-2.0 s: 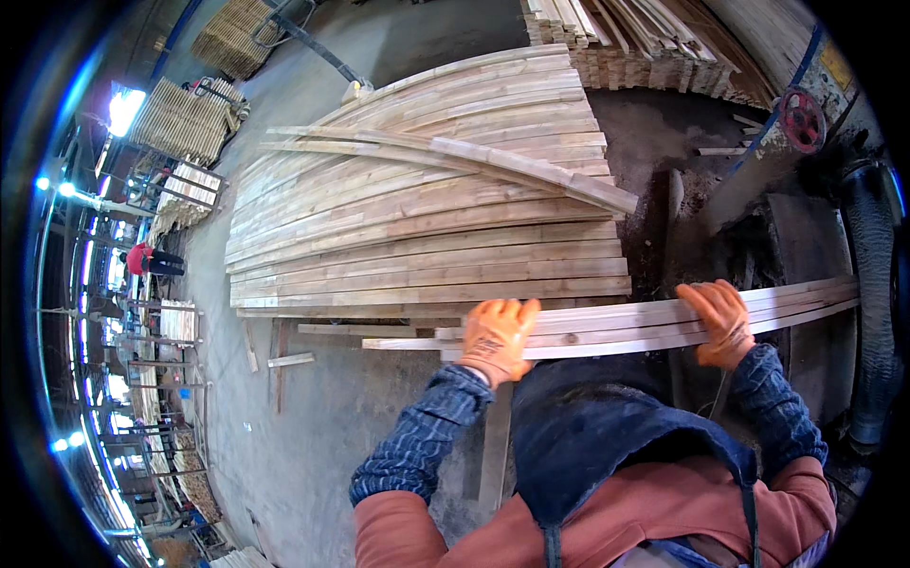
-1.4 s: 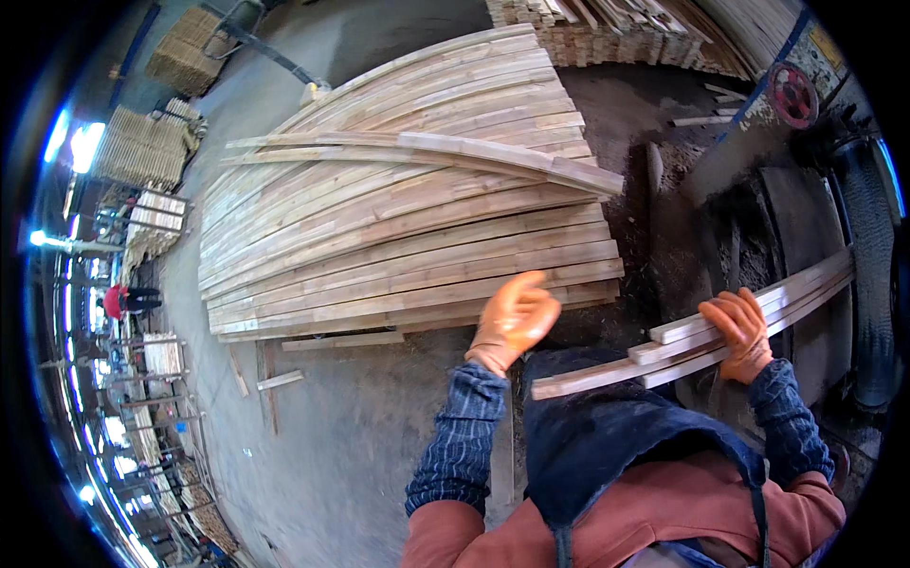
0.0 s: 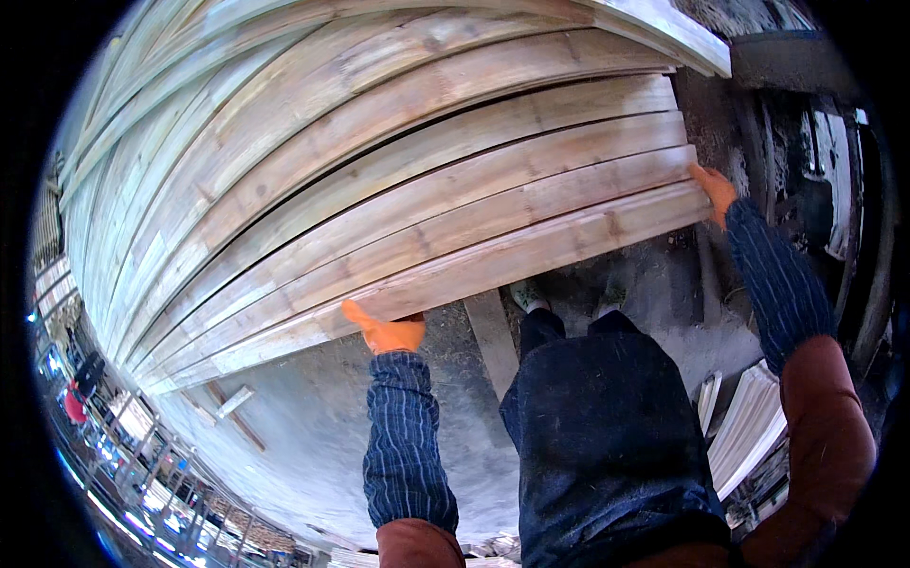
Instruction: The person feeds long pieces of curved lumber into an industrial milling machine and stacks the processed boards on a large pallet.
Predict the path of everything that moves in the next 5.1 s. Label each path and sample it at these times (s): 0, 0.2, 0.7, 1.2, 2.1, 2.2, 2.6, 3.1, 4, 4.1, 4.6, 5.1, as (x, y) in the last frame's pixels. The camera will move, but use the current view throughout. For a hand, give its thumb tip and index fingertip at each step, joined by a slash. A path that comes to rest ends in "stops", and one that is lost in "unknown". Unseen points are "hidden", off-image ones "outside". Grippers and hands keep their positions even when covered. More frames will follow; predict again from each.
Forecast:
bundle of long wooden boards: (419, 288) (381, 325) (284, 535) outside hidden hidden hidden hidden hidden hidden (781, 550) (817, 519)
left hand: (343, 301)/(373, 276) (342, 323)/(368, 289) (440, 440)/(467, 400) (360, 497)/(324, 432) outside outside (744, 463)/(798, 409) (587, 552)/(604, 556) outside outside (736, 490)/(805, 448) outside
right hand: (688, 165)/(689, 168) (704, 184)/(702, 181) (531, 483)/(490, 385) (768, 503)/(751, 412) unknown

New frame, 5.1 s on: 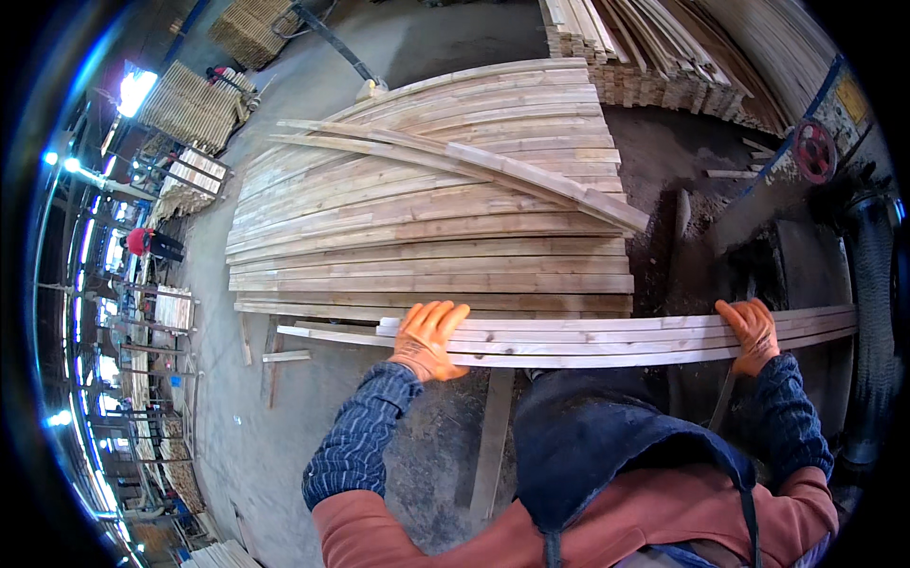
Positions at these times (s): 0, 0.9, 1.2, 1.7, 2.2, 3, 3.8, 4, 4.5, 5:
bundle of long wooden boards: (611, 342) (707, 367) (741, 356) (787, 358) hidden hidden hidden hidden hidden hidden
bundle of long wooden boards: (434, 284) (434, 284) (434, 284) (434, 284) (508, 240) (448, 255) (409, 260) (490, 300) (670, 325) (736, 344)
left hand: (471, 364)/(471, 308) (544, 347)/(536, 301) (459, 355)/(437, 335) (467, 349)/(458, 348) (443, 286)/(455, 299) (416, 317)/(432, 317) (404, 350)/(414, 314) (408, 360)/(425, 334) (424, 332)/(434, 318) (532, 316)/(541, 294)
right hand: (739, 364)/(721, 303) (709, 396)/(689, 339) (756, 367)/(753, 320) (690, 374)/(714, 370) (633, 279)/(649, 279) (629, 319)/(633, 320) (603, 381)/(600, 346) (629, 401)/(617, 354) (690, 388)/(676, 326) (676, 353)/(677, 305)

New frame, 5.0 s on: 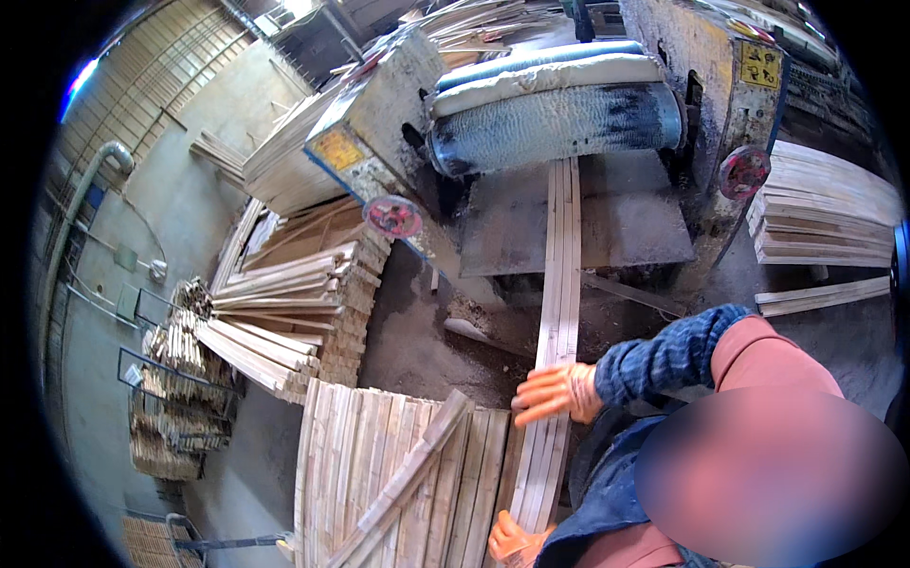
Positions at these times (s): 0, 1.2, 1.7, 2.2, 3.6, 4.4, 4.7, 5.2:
bundle of long wooden boards: (552, 383) (557, 461) (552, 499) (566, 445) (582, 269) hidden hidden hidden
bundle of long wooden boards: hidden hidden outside outside outside (456, 532) (450, 541) outside
left hand: (518, 521)/(500, 511) (578, 500)/(529, 489) (556, 567)/(504, 563) (577, 500)/(525, 492) (514, 524)/(516, 518) (473, 559)/(487, 548) outside/(486, 552) (508, 559)/(519, 551)
right hand: (571, 408)/(519, 419) (594, 415)/(537, 444) (598, 347)/(545, 371) (595, 326)/(540, 349) (523, 413)/(518, 399) (507, 384)/(519, 372) (519, 385)/(526, 375) (503, 559)/(500, 548)

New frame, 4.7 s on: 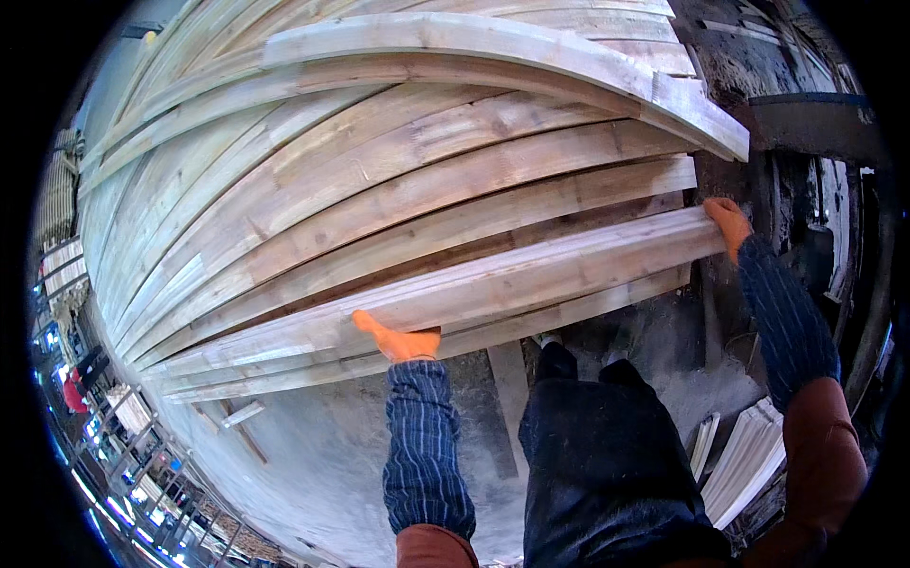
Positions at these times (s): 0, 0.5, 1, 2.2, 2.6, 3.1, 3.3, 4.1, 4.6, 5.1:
bundle of long wooden boards: (427, 304) (304, 501) outside hidden hidden hidden hidden (766, 541) (791, 485) (814, 424)
left hand: (352, 315)/(384, 289) (489, 435)/(488, 404) (401, 506)/(380, 457) (651, 496)/(685, 467) (754, 491)/(797, 460) (581, 555)/(599, 553) (668, 521)/(713, 497) outside (722, 522)/(779, 506) (707, 537)/(755, 522)
right hand: (704, 202)/(703, 199) (525, 476)/(484, 388) (750, 518)/(738, 435) (835, 414)/(874, 404) (805, 423)/(834, 433) (856, 369)/(873, 347) (860, 351)/(888, 322) (848, 382)/(872, 367) (830, 422)/(848, 420) (854, 404)/(869, 360)

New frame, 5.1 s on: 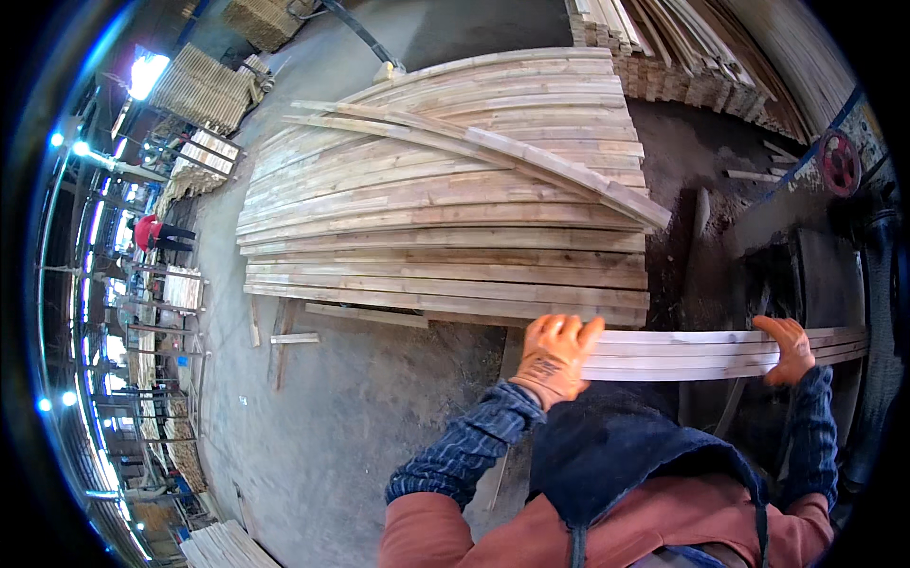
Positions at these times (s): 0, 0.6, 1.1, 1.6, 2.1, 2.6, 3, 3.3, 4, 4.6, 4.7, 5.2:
bundle of long wooden boards: (697, 355) (811, 336) hidden hidden hidden hidden hidden hidden hidden hidden hidden hidden
bundle of long wooden boards: (441, 304) (441, 304) (506, 303) (501, 304) (501, 302) (518, 309) (493, 320) (418, 307) (492, 323) (630, 341) (632, 336) (733, 352)
left hand: (584, 381)/(599, 319) (563, 314)/(560, 300) (461, 317)/(471, 330) (456, 307)/(471, 313) (457, 306)/(473, 313) (455, 307)/(470, 314) (443, 327)/(460, 331) (519, 368)/(518, 366) (438, 360)/(459, 332) (393, 322)/(392, 297) (387, 313)/(387, 290) (497, 307)/(501, 288)
right hand: (768, 379)/(762, 322) (653, 301)/(650, 287) (640, 317)/(659, 320) (654, 319)/(656, 329) (651, 323)/(657, 327) (646, 332)/(647, 330) (612, 340)/(625, 332) (440, 330)/(444, 314) (614, 386)/(596, 333) (585, 358)/(547, 300) (572, 350)/(535, 291) (710, 367)/(711, 312)

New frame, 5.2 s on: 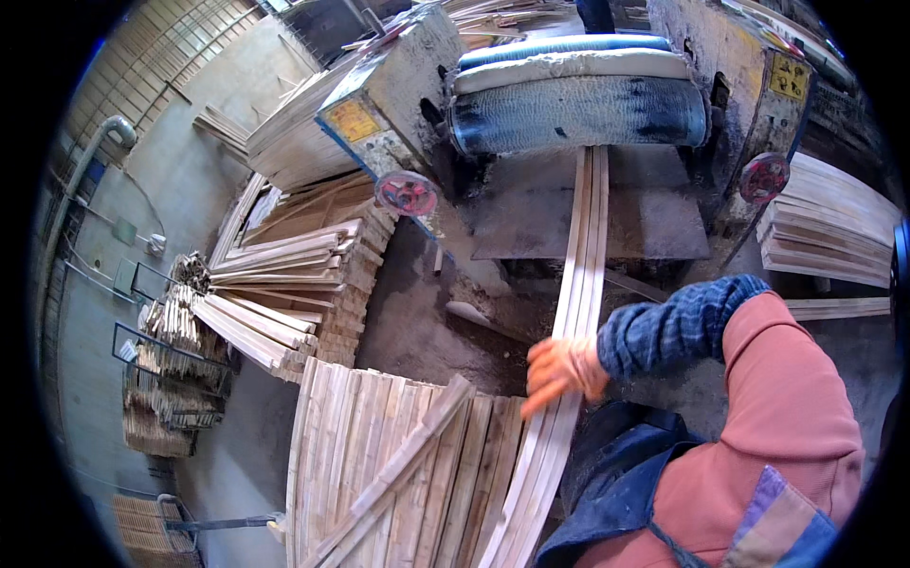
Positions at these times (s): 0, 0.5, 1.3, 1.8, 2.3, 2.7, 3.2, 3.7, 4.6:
bundle of long wooden boards: (557, 405) (573, 381) (531, 470) (538, 492) (552, 492) (552, 470) (579, 430) (552, 378) hidden
bundle of long wooden boards: hidden hidden hidden hidden hidden outside outside outside (517, 504)
left hand: outside (571, 482)/(524, 466) (539, 525)/(496, 513) (561, 511)/(494, 512) (554, 566)/(513, 561) (571, 521)/(510, 518) (587, 526)/(534, 518) (544, 487)/(525, 475) (500, 552)/(514, 542)
right hand: (582, 396)/(522, 416) (576, 426)/(525, 444) (590, 295)/(537, 295) (594, 346)/(534, 376) (603, 334)/(540, 363) (594, 407)/(535, 437) (590, 337)/(540, 346) (524, 432)/(511, 428) (534, 393)/(541, 386)

